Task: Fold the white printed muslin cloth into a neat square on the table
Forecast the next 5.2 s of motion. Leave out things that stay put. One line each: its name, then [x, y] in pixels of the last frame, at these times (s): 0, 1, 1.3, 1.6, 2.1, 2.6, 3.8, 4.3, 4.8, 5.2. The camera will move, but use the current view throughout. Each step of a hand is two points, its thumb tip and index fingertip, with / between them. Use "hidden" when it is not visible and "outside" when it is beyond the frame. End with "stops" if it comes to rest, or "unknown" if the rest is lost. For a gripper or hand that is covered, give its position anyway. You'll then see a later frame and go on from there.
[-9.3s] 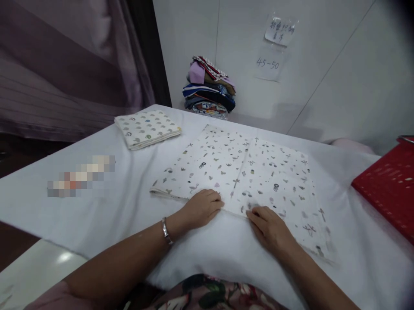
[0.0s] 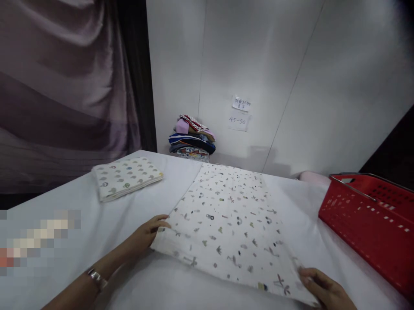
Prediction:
left hand: [167, 233]/[171, 231] [163, 251]/[164, 235] [157, 252]/[160, 239] [158, 262]/[162, 241] [156, 260]/[160, 245] [155, 262]/[157, 255] [158, 253]/[157, 259] [156, 261]/[161, 255] [155, 254]/[154, 250] [151, 256]/[152, 245]
right hand: [302, 276]/[301, 280] [235, 288]/[227, 282] [174, 268]/[172, 255] [162, 260]/[160, 257] [166, 261]/[159, 259] [160, 262]/[160, 257] [167, 250]/[161, 249] [165, 252]/[160, 251] [165, 257]/[162, 257] [161, 261]/[158, 253]

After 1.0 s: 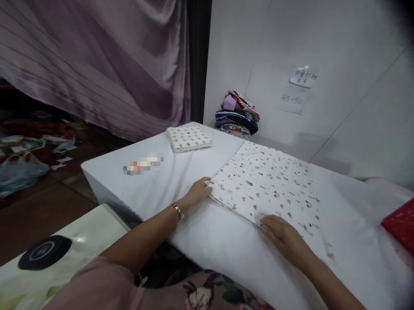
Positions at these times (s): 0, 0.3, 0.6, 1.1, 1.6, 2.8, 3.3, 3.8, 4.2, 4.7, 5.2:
white printed muslin cloth: [270, 185] [271, 186] [268, 185] [265, 181] [265, 181] stops
left hand: [213, 189]/[213, 181] [211, 187]/[211, 182] [210, 194]/[211, 184] [208, 193]/[210, 186] [209, 193]/[210, 190] [211, 188]/[210, 192] [210, 192]/[212, 190] [208, 189]/[207, 186] [208, 188]/[208, 182] stops
right hand: [266, 229]/[259, 224] [222, 200]/[220, 193] [213, 194]/[211, 192] [217, 195]/[211, 192] [212, 194]/[211, 192] [217, 188]/[213, 187] [215, 189]/[211, 189] [216, 191]/[213, 192] [213, 193]/[211, 188] stops

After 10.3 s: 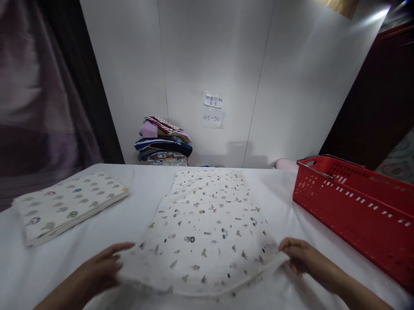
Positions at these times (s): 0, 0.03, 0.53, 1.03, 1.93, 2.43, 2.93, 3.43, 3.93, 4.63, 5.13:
white printed muslin cloth: [210, 220] [209, 218] [218, 123] [205, 221] [206, 230] [206, 230] [207, 229] [206, 227] stops
left hand: [133, 239]/[138, 231] [133, 239]/[138, 231] [143, 73]/[138, 64] [124, 273]/[130, 264] outside/[120, 295] outside/[195, 309] [195, 301]/[199, 300] [199, 306]/[202, 302] [199, 306]/[202, 302] [193, 292]/[196, 296] [193, 289]/[196, 290]
right hand: [280, 248]/[279, 251] [276, 240]/[275, 241] [305, 101]/[298, 97] [283, 251]/[282, 256] [290, 285]/[286, 286] [259, 309]/[248, 298] [248, 290]/[242, 290] [248, 290]/[240, 291] [254, 299]/[239, 292] [255, 293]/[244, 290] [249, 282]/[240, 280]

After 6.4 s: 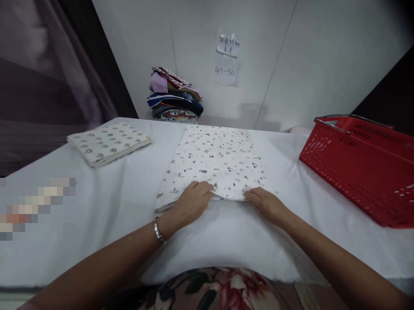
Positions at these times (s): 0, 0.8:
left hand: [207, 199]/[211, 201] [209, 208]/[210, 213]
right hand: [253, 200]/[244, 199] [255, 208]/[245, 208]

